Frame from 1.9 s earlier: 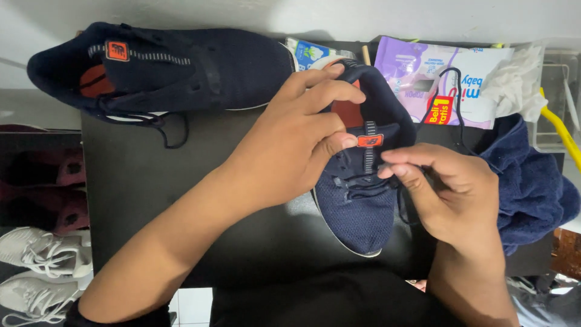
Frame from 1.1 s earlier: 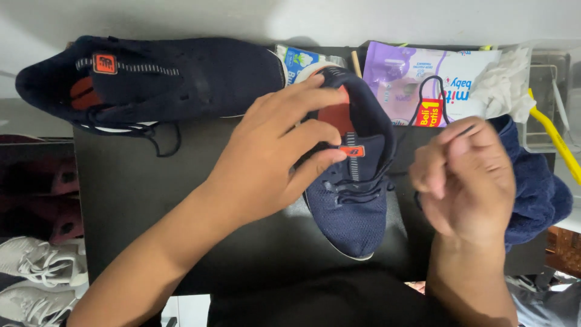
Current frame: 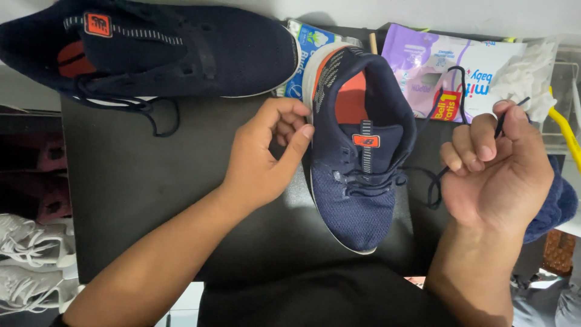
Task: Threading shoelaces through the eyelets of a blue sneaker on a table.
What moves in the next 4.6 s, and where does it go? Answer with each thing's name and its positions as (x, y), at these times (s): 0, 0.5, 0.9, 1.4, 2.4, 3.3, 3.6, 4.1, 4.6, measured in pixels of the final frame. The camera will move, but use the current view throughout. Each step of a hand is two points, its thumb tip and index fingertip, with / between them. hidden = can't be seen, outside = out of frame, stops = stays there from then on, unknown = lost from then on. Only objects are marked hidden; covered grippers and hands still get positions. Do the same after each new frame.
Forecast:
navy shoelace: (381, 182) (382, 183) (382, 183) (382, 183) (382, 183) (374, 183) (369, 184) (368, 182) (370, 179)
left hand: (307, 130)/(307, 116) (307, 131)/(308, 118) (307, 131)/(308, 120) (307, 131)/(308, 119) (340, 167)/(334, 147) (359, 142)/(347, 142) (360, 138)/(349, 138) (360, 134)/(347, 134) (358, 133)/(344, 132)
right hand: (511, 111)/(499, 114) (510, 111)/(498, 114) (507, 112)/(495, 115) (505, 112)/(494, 113) (458, 131)/(458, 132) (357, 178)/(364, 181) (351, 175)/(360, 185) (348, 171)/(358, 179) (354, 165)/(356, 170)

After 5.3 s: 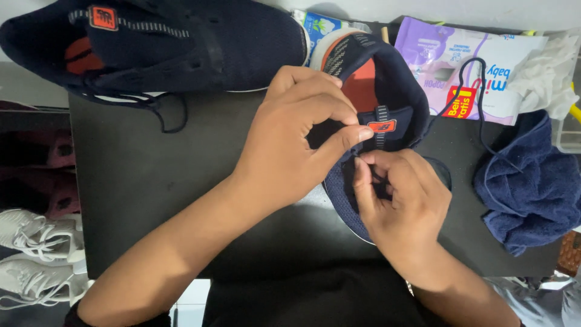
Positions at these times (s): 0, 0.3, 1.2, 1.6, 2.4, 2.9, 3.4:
navy shoelace: (378, 177) (370, 178) (366, 179) (362, 176) (358, 176) (375, 181) (375, 181)
left hand: (367, 130)/(354, 132) (366, 129)/(352, 132) (358, 130)/(361, 120) (340, 185)/(343, 180) (127, 158)/(130, 170) (279, 198)/(255, 164) (295, 169)/(286, 167)
right hand: (362, 160)/(365, 165) (350, 157)/(355, 161) (349, 161)/(357, 166) (347, 183)/(352, 182) (419, 140)/(410, 111) (425, 137)/(419, 113) (441, 129)/(422, 105)

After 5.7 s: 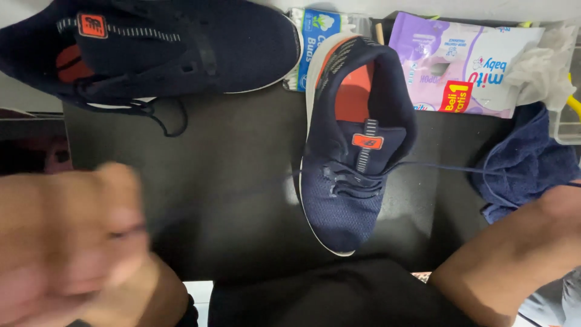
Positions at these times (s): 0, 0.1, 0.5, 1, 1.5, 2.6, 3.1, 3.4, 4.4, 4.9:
left hand: (52, 277)/(50, 284) (58, 256)/(29, 260) unknown

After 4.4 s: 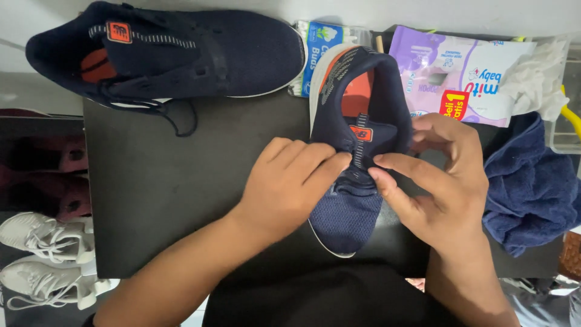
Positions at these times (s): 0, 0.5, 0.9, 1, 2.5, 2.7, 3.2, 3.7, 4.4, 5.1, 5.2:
navy sneaker with orange insole: (359, 150) (363, 155) (371, 151) (372, 150) (385, 153) (383, 153) (379, 153) (390, 154) (389, 151) (382, 151) (383, 150)
navy shoelace: (357, 177) (362, 180) (365, 174) (367, 174) hidden hidden hidden (387, 169) (398, 164) (393, 164) (393, 163)
left hand: (338, 158)/(345, 158) (354, 155)/(356, 159) (360, 160)/(360, 155) (344, 160)/(361, 154) (361, 158)/(358, 146) (357, 154)/(360, 142) (363, 149)/(358, 152) (385, 161)/(388, 148) (405, 141)/(409, 135) (401, 139)/(412, 134) (402, 138)/(414, 133)
right hand: (376, 167)/(380, 158) (381, 164)/(380, 157) (384, 163)/(380, 150) (387, 162)/(378, 151) unknown

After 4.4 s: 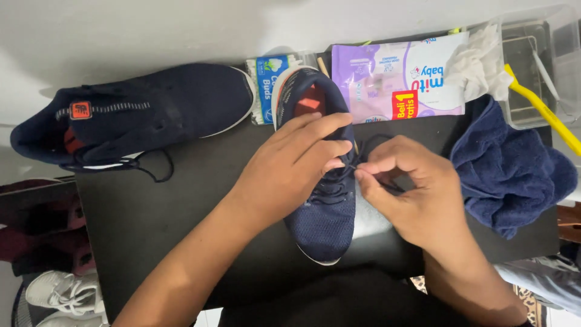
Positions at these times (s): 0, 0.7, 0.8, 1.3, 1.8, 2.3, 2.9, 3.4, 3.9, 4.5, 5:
navy shoelace: (343, 174) (341, 174) (340, 174) (340, 177) (339, 177) (339, 177) (338, 177) (333, 184) (345, 176) (353, 171) (349, 172)
left hand: (339, 155)/(342, 148) (340, 151)/(348, 146) (339, 151)/(348, 145) (339, 149)/(349, 144) (332, 147)/(349, 144) (323, 143)/(348, 144) (347, 150)/(353, 126) (342, 159)/(349, 136) (339, 209)/(324, 149) (340, 196)/(339, 134) (323, 162)/(337, 143)
right hand: (358, 172)/(362, 174) (356, 161)/(359, 171) (355, 161)/(358, 171) (349, 166)/(358, 166) (352, 164)/(361, 160) (351, 167)/(355, 168) (359, 154)/(372, 142) (353, 146)/(358, 141) (527, 130)/(528, 168) (378, 137)/(387, 151) (397, 127)/(391, 143)

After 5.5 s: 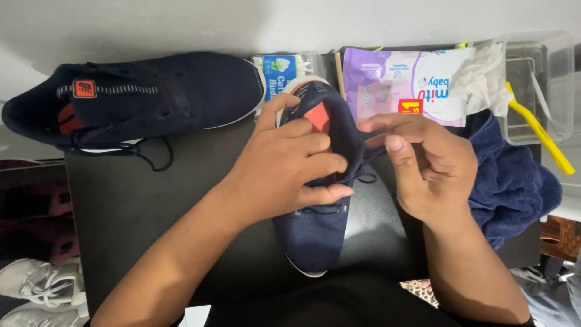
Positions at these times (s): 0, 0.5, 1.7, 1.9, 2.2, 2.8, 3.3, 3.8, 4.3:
navy shoelace: (359, 177) (358, 176) (326, 202) (326, 202) (326, 202) (336, 193) (338, 189) stops
left hand: (353, 186)/(336, 169) (348, 196)/(335, 167) (328, 166)/(297, 143) (322, 179)/(293, 158) (318, 162)/(295, 168) (325, 153)/(303, 151) stops
right hand: (396, 136)/(386, 149) (428, 106)/(423, 113) (330, 172)/(335, 168) (347, 159)/(348, 165) (340, 160)/(344, 164) (365, 167)/(373, 151) (436, 163)/(441, 172) (525, 102)/(494, 105) (429, 178)/(423, 186)

